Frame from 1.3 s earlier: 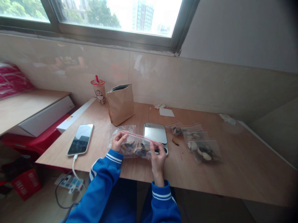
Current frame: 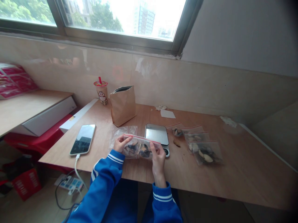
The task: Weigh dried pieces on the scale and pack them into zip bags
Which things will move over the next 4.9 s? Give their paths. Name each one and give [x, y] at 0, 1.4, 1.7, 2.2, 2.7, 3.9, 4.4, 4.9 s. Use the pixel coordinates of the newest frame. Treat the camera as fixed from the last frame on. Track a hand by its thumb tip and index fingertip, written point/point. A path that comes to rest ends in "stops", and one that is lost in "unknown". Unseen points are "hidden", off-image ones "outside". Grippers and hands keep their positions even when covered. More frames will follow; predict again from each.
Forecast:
left hand: [132, 137]/[132, 137] [133, 139]/[133, 139] [133, 139]/[132, 140] [131, 138]/[132, 140] [131, 138]/[131, 140] [136, 143]/[136, 142] stops
right hand: [152, 144]/[151, 143] [148, 145]/[147, 143] [148, 144]/[148, 144] [149, 145]/[146, 143] [145, 146]/[144, 146] [145, 143]/[144, 142] [142, 145]/[141, 144] [143, 143]/[142, 144]

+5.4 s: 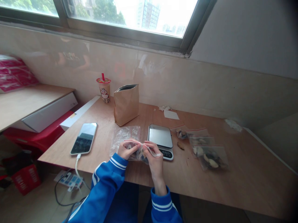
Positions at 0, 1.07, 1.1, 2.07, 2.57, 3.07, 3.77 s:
filled clear zip bag with red seal: [140, 152] [140, 149] [140, 149] [146, 156] [212, 165] [217, 170] [213, 164]
brown paper pouch with red label: [126, 105] [126, 105] [126, 105] [126, 105] [126, 105] [126, 105] [132, 108]
right hand: [144, 147]/[144, 146] [142, 141]/[139, 144] [142, 141]/[140, 144] [161, 142]/[147, 151] [226, 146]/[218, 150] [205, 155]/[210, 152] [179, 141]/[177, 139]

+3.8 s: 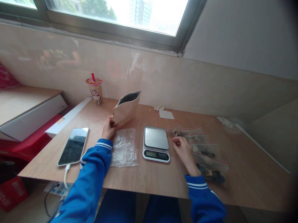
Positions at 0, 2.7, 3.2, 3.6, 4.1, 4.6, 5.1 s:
brown paper pouch with red label: [126, 110] [130, 124] [129, 123] [128, 122] [127, 124] [129, 125] [132, 124]
right hand: [174, 142]/[172, 141] [131, 133]/[125, 124] [132, 131]/[127, 128] [133, 125]/[132, 127] [125, 140]/[128, 135] [136, 142]/[129, 137] [145, 138]/[130, 134]

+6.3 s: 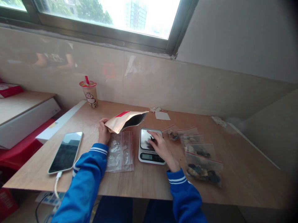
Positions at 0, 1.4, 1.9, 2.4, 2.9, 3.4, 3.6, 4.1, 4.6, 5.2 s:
brown paper pouch with red label: [125, 120] [128, 128] [126, 130] [127, 132] [125, 129] [123, 122] [123, 121] [125, 122] stops
tan dried piece: hidden hidden hidden hidden hidden [164, 139] [160, 141] [160, 144] stops
left hand: [113, 126]/[108, 121] [108, 125]/[107, 122] [108, 125]/[107, 122] [111, 126]/[109, 122] [112, 125]/[108, 122] [105, 125]/[105, 120] [106, 126]/[106, 120] [106, 127]/[107, 120] [106, 126]/[107, 120] [109, 125]/[107, 121]

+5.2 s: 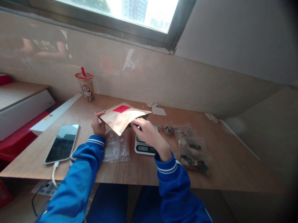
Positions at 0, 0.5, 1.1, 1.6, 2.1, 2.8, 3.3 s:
brown paper pouch with red label: [123, 116] [125, 126] [123, 123] [120, 121] [119, 112] [118, 108] [117, 106]
small bunch of dark dried pieces: hidden hidden hidden [128, 133] [152, 129] [148, 130] [148, 130]

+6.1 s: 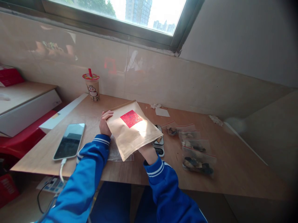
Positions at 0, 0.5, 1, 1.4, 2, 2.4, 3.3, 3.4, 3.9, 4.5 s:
brown paper pouch with red label: [132, 128] [128, 125] [121, 110] [116, 100] [118, 101] [118, 101] [122, 103] stops
curled tan dried piece: hidden hidden [142, 123] [150, 137] [148, 136] [146, 136] [169, 147] [168, 147] [170, 145] [161, 123]

